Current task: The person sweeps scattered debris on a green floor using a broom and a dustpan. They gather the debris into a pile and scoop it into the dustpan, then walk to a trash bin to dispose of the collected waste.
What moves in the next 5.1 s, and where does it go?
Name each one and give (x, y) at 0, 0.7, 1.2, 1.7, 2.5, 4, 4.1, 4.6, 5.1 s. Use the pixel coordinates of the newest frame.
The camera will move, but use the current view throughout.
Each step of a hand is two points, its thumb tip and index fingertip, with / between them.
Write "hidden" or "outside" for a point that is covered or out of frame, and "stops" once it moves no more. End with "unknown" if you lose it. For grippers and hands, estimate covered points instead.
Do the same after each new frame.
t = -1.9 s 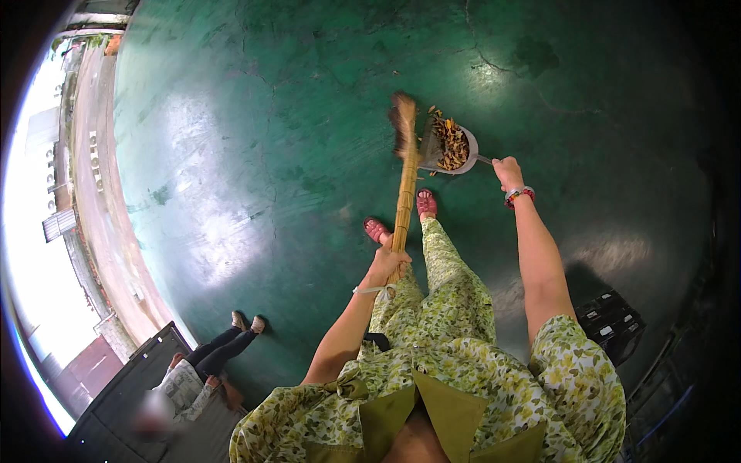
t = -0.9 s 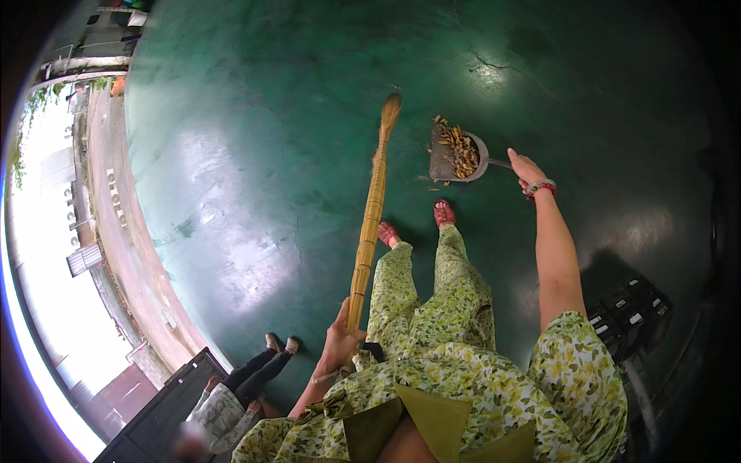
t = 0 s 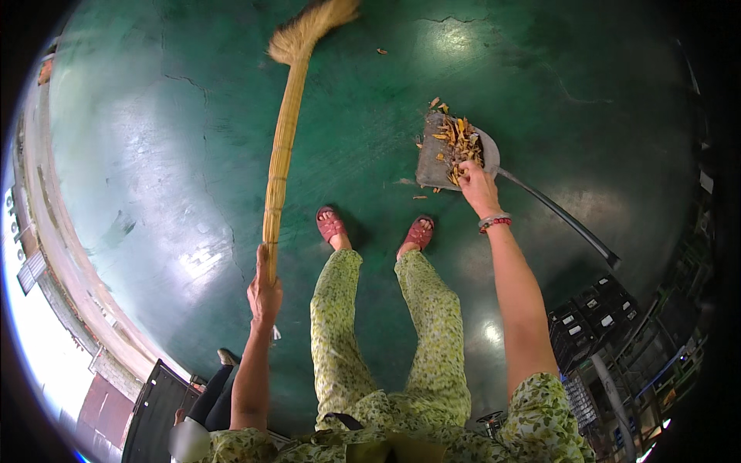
straw broom: (288, 110) (305, 103) (311, 89) stops
left hand: (273, 281)/(259, 247) (316, 169)/(317, 166) (416, 135)/(420, 134) (404, 133)/(409, 128) (441, 141)/(440, 139) (411, 144)/(418, 140) (412, 143)/(419, 137) (379, 104)/(384, 97) (392, 101)/(389, 98)
right hand: (462, 180)/(465, 170) (435, 145)/(434, 141) (439, 150)/(440, 146) (450, 161)/(456, 145) (464, 160)/(465, 158) (428, 112)/(420, 115) (420, 109)/(412, 114) (505, 166)/(503, 179) (447, 151)/(445, 154)

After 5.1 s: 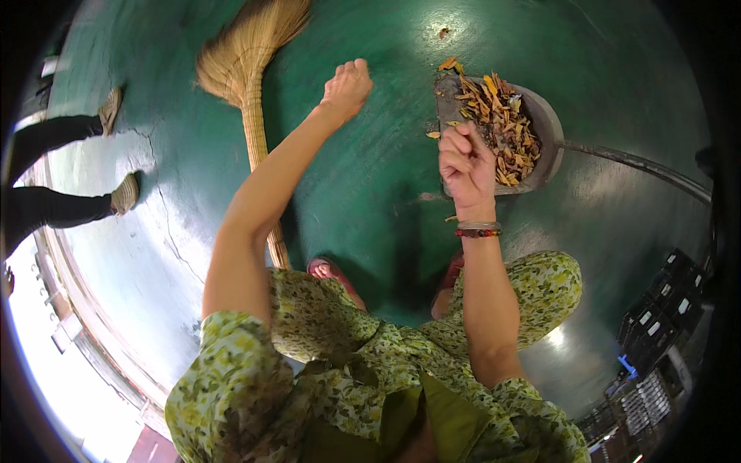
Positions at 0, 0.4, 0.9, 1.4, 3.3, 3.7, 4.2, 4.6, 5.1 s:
left hand: (364, 79)/(359, 77) (423, 153)/(445, 142) (263, 157)/(267, 142) (309, 223)/(319, 206) (608, 374)/(617, 364) (652, 391)/(653, 388) (603, 445)/(602, 444) (626, 408)/(624, 408) (609, 432)/(609, 429)
right hand: (474, 128)/(471, 134) (439, 108)/(417, 109) (595, 94)/(599, 129) (572, 150)/(574, 199) outside outside outside outside outside

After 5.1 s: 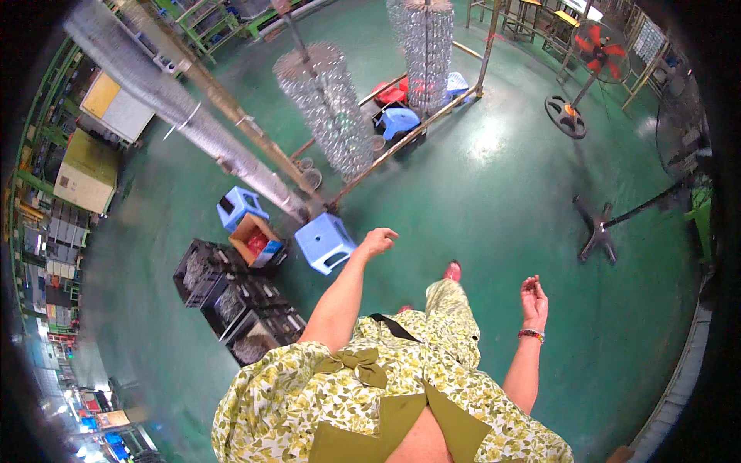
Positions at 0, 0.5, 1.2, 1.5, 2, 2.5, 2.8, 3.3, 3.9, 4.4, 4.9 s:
left hand: (387, 245)/(390, 238) (368, 283)/(369, 280) (368, 247)/(365, 244) (404, 237)/(400, 237) (457, 237)/(452, 239) (500, 261)/(504, 260) (543, 249)/(540, 249) (471, 361)/(468, 359) (522, 390)/(528, 385) outside (439, 454)/(439, 453)
right hand: (538, 282)/(535, 277) (492, 161)/(480, 165) (410, 120)/(408, 121) (397, 120)/(395, 124) (431, 127)/(433, 134) (422, 137)/(424, 138) (384, 151)/(381, 156) (366, 244)/(372, 244) outside unknown

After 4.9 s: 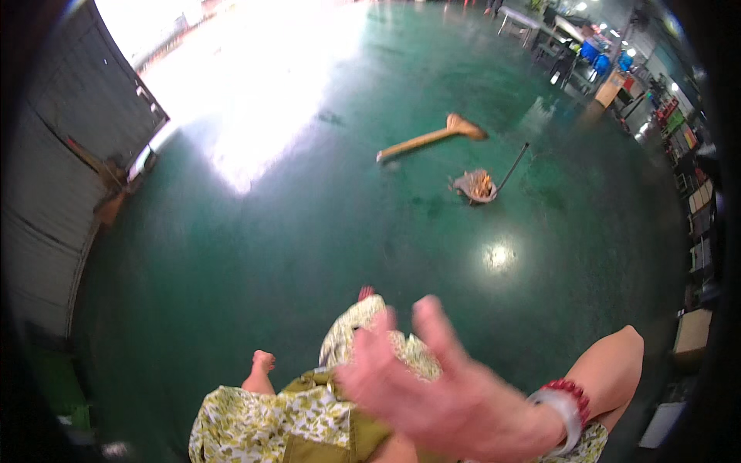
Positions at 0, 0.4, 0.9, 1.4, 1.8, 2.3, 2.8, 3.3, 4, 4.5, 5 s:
straw broom: (438, 135) (438, 135) (438, 135) (438, 135) (438, 135) (424, 139) (434, 132) (435, 106) (462, 99) (469, 128) (473, 124)
gray long-handled dustpan: (477, 186) (477, 186) (477, 186) (477, 186) (477, 186) (477, 186) (467, 181) (469, 185) (468, 185) (466, 196) (466, 199)
left hand: (272, 356)/(273, 357) (304, 246)/(298, 244) (416, 138)/(411, 133) (343, 156)/(338, 160) (381, 153)/(377, 146) (378, 165)/(378, 154) (395, 160)/(390, 158) (410, 116)/(409, 117) (441, 90)/(441, 91) (445, 120)/(448, 122) (439, 120)/(442, 127)
right hand: (395, 382)/(355, 353) (584, 168)/(581, 139) (552, 126)/(561, 127) (522, 167)/(535, 165) (527, 160)/(534, 167) (537, 156)/(535, 160) (529, 158)/(526, 162) (508, 158)/(509, 159) (505, 154)/(505, 155) (495, 164)/(495, 166) (494, 166)/(495, 170)

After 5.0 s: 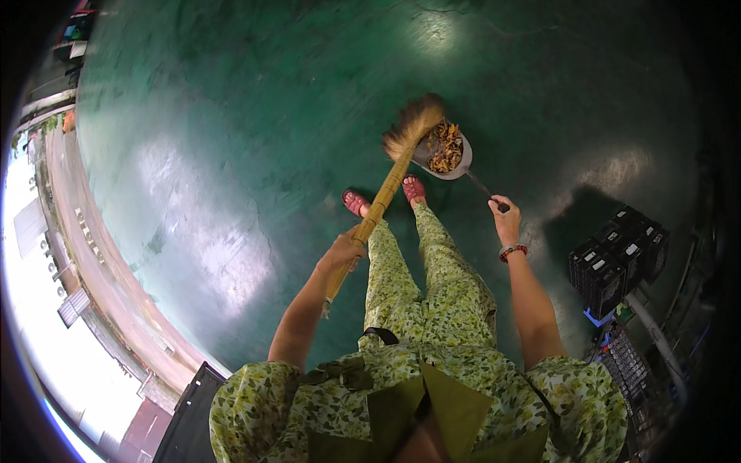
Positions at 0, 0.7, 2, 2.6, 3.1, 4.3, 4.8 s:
straw broom: (396, 176) (408, 185) (379, 221) (374, 251) (306, 341) (427, 270) (395, 223)
left hand: (364, 254)/(365, 225) (373, 265)/(373, 237) (355, 300)/(358, 279) (363, 323)/(360, 298) (330, 357)/(328, 356) (448, 316)/(448, 314) (429, 260)/(411, 253)
right hand: (491, 202)/(494, 199) (487, 199)/(489, 196) (495, 191)/(497, 187) (494, 184)/(495, 180) (499, 176)/(501, 170) (507, 159)/(507, 154) (509, 159)/(507, 153)

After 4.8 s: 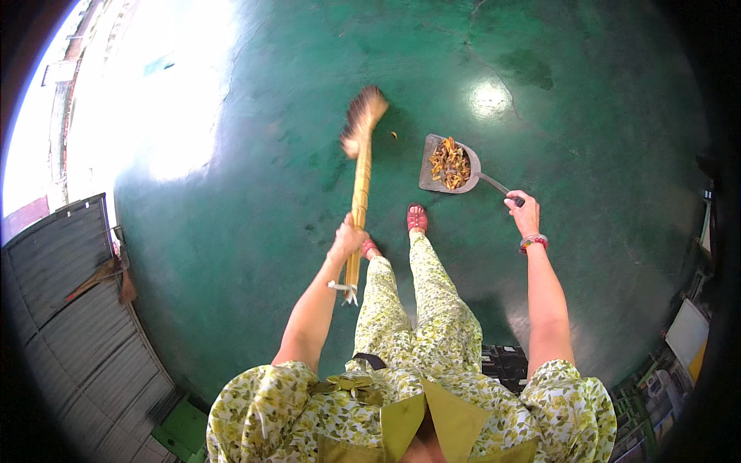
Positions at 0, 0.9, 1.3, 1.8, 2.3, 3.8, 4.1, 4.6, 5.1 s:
straw broom: (362, 174) (395, 220) (318, 190) (381, 208) (365, 185) (316, 95) (308, 100) (328, 103) (265, 131)
gray long-handled dustpan: (449, 166) (462, 168) (458, 164) (451, 161) (454, 161) (406, 99) (406, 93) (407, 89) (407, 96)
pile of dry leaves: (450, 163) (461, 165) (458, 161) (450, 160) (452, 160) (407, 98) (409, 92) (409, 88) (408, 95)
left hand: (364, 235)/(353, 217) (350, 314)/(354, 291) (301, 254)/(300, 250) (348, 250)/(347, 247) (340, 241)/(341, 235) (301, 145)/(299, 131) (254, 170)/(264, 152) (298, 158)/(304, 142) (254, 215)/(256, 199)
right hand: (507, 201)/(509, 195) (503, 201)/(505, 196) (501, 203)/(504, 199) (491, 199)/(496, 196) (493, 199)/(496, 195) (469, 132)/(472, 133) (460, 123)/(464, 125) (453, 124)/(458, 126) (449, 107)/(455, 112)

